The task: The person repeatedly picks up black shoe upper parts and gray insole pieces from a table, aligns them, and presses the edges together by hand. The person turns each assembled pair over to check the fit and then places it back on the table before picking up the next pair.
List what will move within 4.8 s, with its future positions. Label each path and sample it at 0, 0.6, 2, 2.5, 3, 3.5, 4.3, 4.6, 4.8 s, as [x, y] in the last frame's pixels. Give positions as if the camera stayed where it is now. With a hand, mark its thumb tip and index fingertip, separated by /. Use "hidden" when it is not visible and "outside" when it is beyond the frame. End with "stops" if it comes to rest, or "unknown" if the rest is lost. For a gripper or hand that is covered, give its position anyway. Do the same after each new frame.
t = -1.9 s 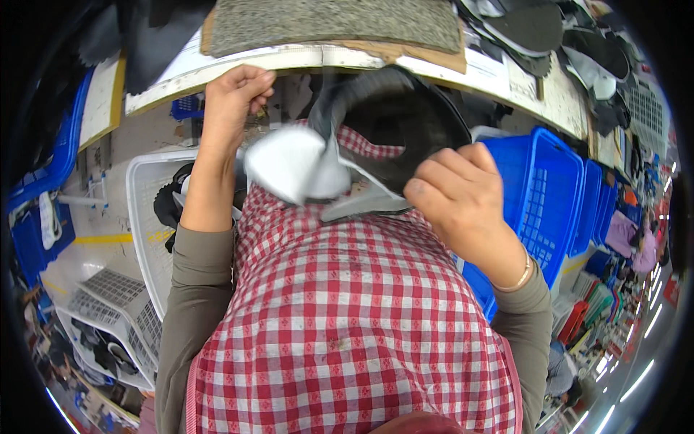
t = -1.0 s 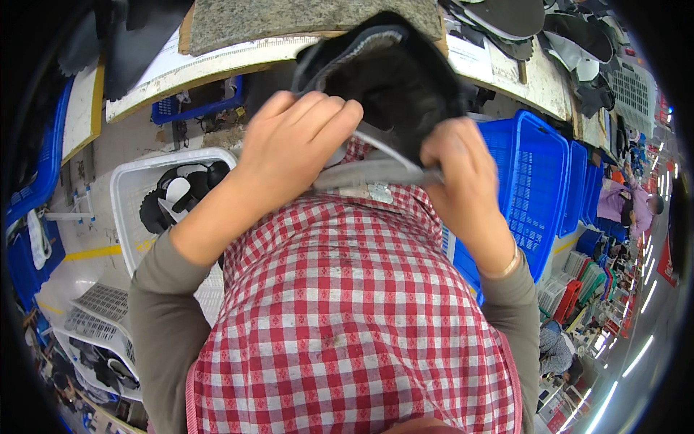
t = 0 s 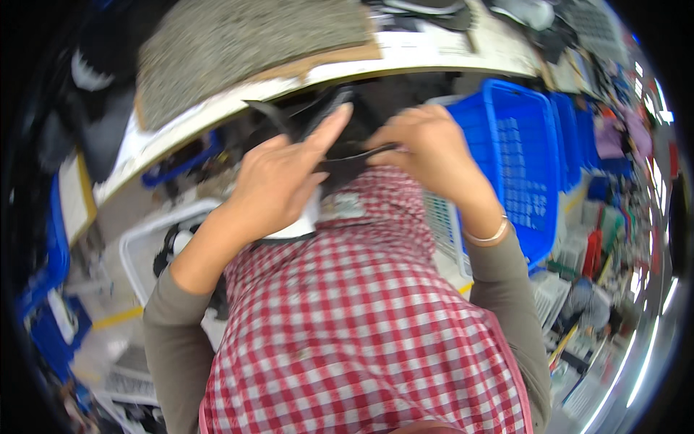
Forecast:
black leather shoe upper with gray lining: [336, 146] [356, 109] [319, 159] [319, 157] [321, 159] [322, 161] [312, 156] stops
left hand: [314, 179]/[345, 112] [285, 148]/[275, 124] [332, 135]/[319, 142] [309, 150]/[319, 142] [311, 155]/[318, 145] [310, 158]/[316, 148] [299, 176]/[300, 166] [315, 175]/[316, 164] [320, 178]/[322, 166]
right hand: [374, 165]/[374, 146] [328, 131]/[326, 121] [327, 182]/[329, 177] [339, 154]/[346, 140] [336, 152]/[345, 139] [331, 151]/[342, 140] [339, 162]/[344, 125] [342, 163]/[352, 133] [347, 165]/[358, 139]

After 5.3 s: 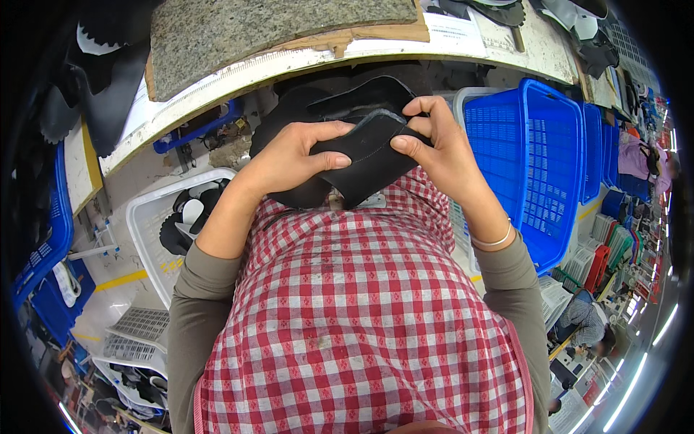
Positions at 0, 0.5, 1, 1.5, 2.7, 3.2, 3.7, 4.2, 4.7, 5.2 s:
black leather shoe upper with gray lining: hidden hidden hidden hidden outside [352, 10] outside outside outside outside
left hand: [348, 163]/[359, 134] [349, 162]/[360, 135] [369, 148]/[356, 144] [335, 156]/[335, 143] unknown
right hand: [391, 141]/[408, 114] [386, 142]/[396, 136] [385, 136]/[397, 134] [412, 165]/[412, 143] outside [320, 42]/[309, 17] [368, 57]/[372, 21] [320, 64]/[322, 33] [474, 35]/[450, 24] [347, 19]/outside

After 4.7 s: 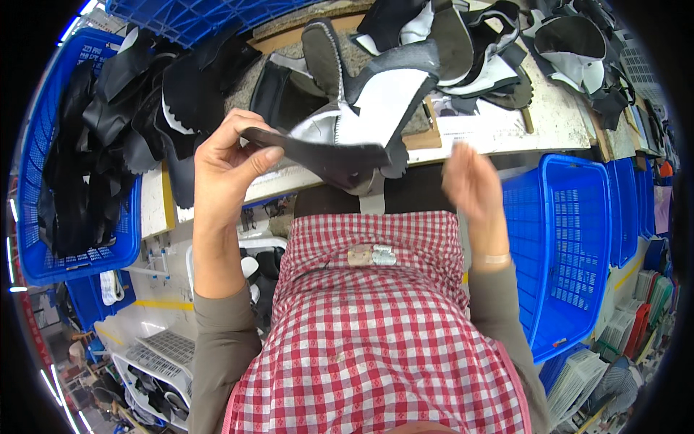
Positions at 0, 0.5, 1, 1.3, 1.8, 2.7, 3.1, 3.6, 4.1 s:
black leather shoe upper with gray lining: [342, 109] [355, 102] [327, 124] [325, 135] [316, 103] [354, 77] [365, 72] [378, 87] [379, 78]
left hand: [285, 154]/[276, 136] [286, 180]/[299, 169] [309, 197]/[308, 176] [302, 220]/[304, 187] [270, 148]/[286, 130] [348, 185]/[364, 145] [345, 135]/[383, 106] [339, 134]/[329, 107] [374, 145]/[382, 140]
right hand: [466, 143]/[448, 135] [358, 155]/[345, 110] [360, 169]/[348, 161] [365, 185]/[359, 172] [351, 160]/[338, 141] [392, 103]/[390, 103] [388, 101]/[388, 103] [402, 112]/[401, 114] [431, 93]/[425, 96]

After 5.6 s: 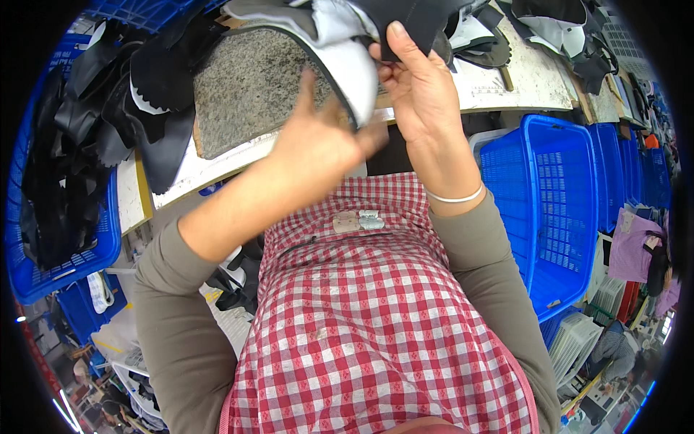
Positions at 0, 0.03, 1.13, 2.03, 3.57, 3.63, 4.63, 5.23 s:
black leather shoe upper with gray lining: [363, 27] [369, 26] [369, 90] [382, 162] [370, 202] [370, 203] [364, 207] [386, 194]
left hand: [354, 142]/[380, 123] [367, 162]/[386, 146] [268, 116]/[272, 106] [343, 186]/[345, 161] [361, 219]/[375, 210] [362, 219]/[376, 210] [332, 213]/[336, 204] [358, 208]/[366, 207]
right hand: [395, 40]/[388, 37] [396, 35]/[392, 31] [402, 98]/[400, 87] [404, 210]/[404, 202] [381, 220]/[397, 216] [380, 220]/[396, 216] [321, 231]/[336, 210] [391, 222]/[389, 208]

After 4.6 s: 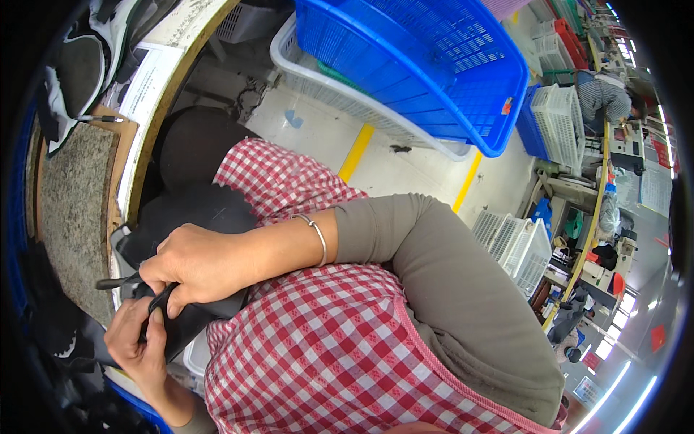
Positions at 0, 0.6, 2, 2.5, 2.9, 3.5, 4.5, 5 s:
black leather shoe upper with gray lining: [184, 260] [182, 234] [162, 281] [163, 290] [175, 279] [174, 271] [166, 287] [165, 268]
left hand: [161, 304]/[157, 294] [178, 270]/[183, 261] [170, 301]/[143, 290] [168, 304]/[146, 294] [174, 290]/[166, 282] [167, 292]/[168, 286] [133, 321]/[122, 294] [153, 290]/[147, 283]
right hand: [182, 311]/[173, 285] [205, 250]/[202, 234] [175, 285]/[162, 266] [176, 300]/[168, 276] [190, 294]/[185, 274] [183, 277]/[183, 251] [154, 220]/[153, 219] [171, 225]/[161, 207]

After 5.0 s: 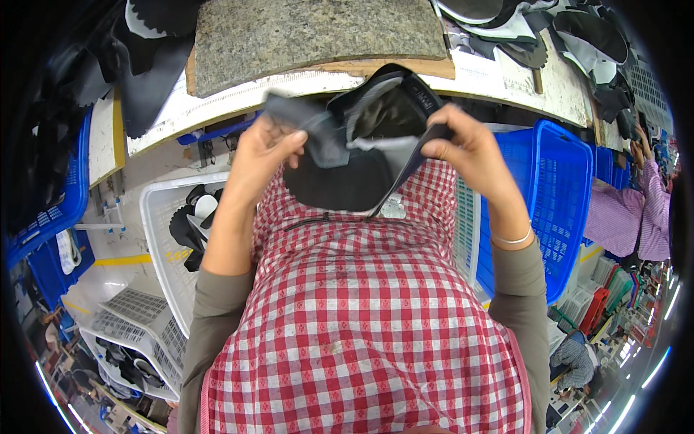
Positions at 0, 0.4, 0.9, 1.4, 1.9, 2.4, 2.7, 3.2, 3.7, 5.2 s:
black leather shoe upper with gray lining: [352, 146] [365, 131] [349, 123] [359, 117] [344, 154] [370, 139] [385, 136] [381, 150] [380, 148] [375, 155]
left hand: [304, 135]/[296, 121] [328, 179]/[333, 151] [301, 81]/[281, 64] [357, 140]/[364, 126] [318, 209]/[331, 187] [393, 172]/[391, 160] [366, 83]/[373, 46] [383, 201]/[403, 189] [367, 121]/[373, 113] [375, 156]/[384, 150]
right hand: [419, 149]/[428, 132] [427, 113]/[429, 100] [406, 147]/[415, 126] [434, 180]/[428, 166] [424, 216]/[416, 187] [424, 174]/[428, 156] [412, 163]/[418, 154] [408, 156]/[408, 151] [406, 162]/[402, 142] [399, 158]/[412, 151]

